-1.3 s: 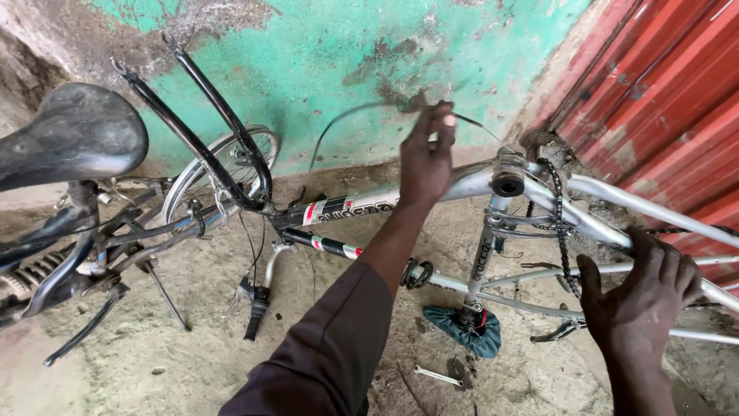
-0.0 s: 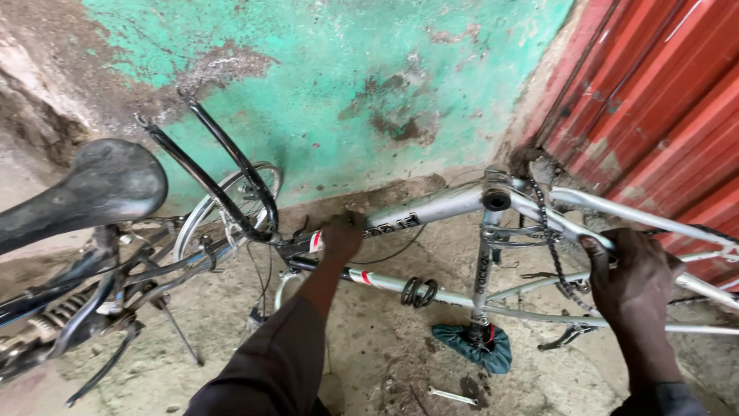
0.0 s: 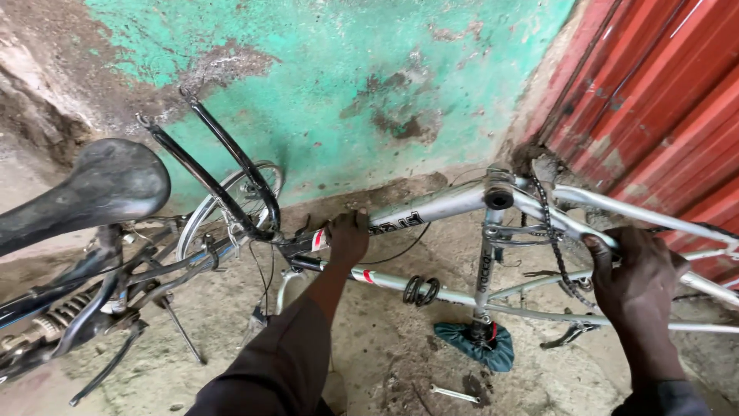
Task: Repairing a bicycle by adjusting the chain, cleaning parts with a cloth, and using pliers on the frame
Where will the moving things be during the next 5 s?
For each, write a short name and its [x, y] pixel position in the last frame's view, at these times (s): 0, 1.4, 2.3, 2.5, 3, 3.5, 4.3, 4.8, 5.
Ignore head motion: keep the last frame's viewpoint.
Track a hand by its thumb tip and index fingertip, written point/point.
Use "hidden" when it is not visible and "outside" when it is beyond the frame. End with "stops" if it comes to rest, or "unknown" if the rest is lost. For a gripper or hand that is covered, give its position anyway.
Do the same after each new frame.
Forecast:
silver bicycle frame with black fork: [448, 206] [475, 206] [506, 218] [517, 208] stops
thin black bicycle cable: [402, 252] [438, 256] [438, 187] [439, 166] [500, 250] [459, 166] [398, 195] [466, 188] [488, 225]
left hand: [363, 213]/[361, 217] [373, 236]/[380, 238] [415, 251]/[404, 268] [425, 227]/[398, 208] [454, 236]/[441, 234] [434, 211]/[407, 194] [368, 196]/[377, 207] [441, 201]/[443, 217] [478, 242]/[486, 254]
right hand: [588, 239]/[609, 245] [523, 233]/[535, 245] [477, 269]/[483, 257] [507, 250]/[496, 223] [533, 234]/[514, 243] [496, 203]/[475, 193] [488, 288]/[471, 286] [488, 254]/[474, 254] [525, 271]/[510, 270]

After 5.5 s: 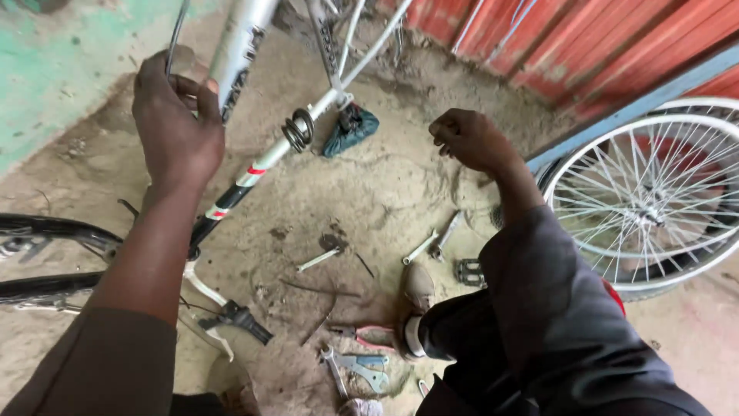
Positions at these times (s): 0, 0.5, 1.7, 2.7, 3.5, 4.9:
silver bicycle frame with black fork: [240, 46] [240, 46] [240, 46] [240, 46] [240, 46] [191, 100]
thin black bicycle cable: [176, 35] [285, 73] [240, 104] [250, 128] [133, 100] [133, 100]
left hand: [207, 92]/[179, 62] [282, 153]/[284, 148] [164, 219]/[171, 212] [134, 199]/[142, 219] outside outside
right hand: [435, 132]/[437, 136] [319, 143]/[311, 119] [187, 144]/[179, 150] [214, 162]/[207, 168] [179, 270]/[182, 233] [247, 298]/[242, 272]

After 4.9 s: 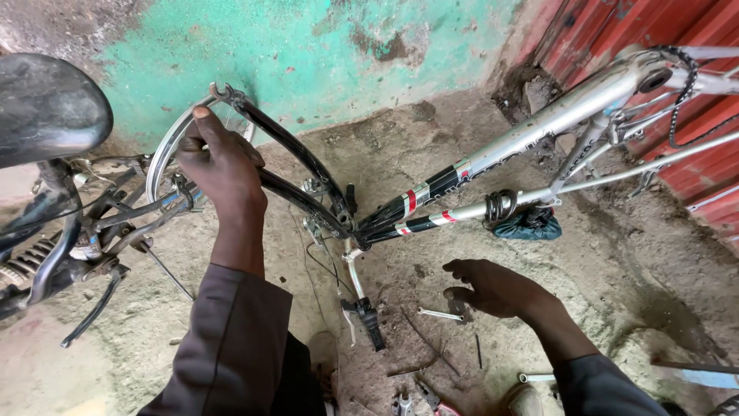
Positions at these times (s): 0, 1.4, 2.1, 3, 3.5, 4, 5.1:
silver bicycle frame with black fork: [525, 135] [497, 153] [550, 172] [550, 172] [550, 172] [550, 172] [542, 126]
red-handled screwdriver: hidden hidden outside outside outside outside [368, 294]
left hand: [195, 110]/[227, 138] [323, 238]/[302, 229] [534, 360]/[536, 351] outside outside [571, 347]/[573, 346] [344, 231]/[353, 224]
right hand: [454, 293]/[450, 271] [535, 310]/[537, 290] outside outside outside outside [376, 339]/[382, 314]

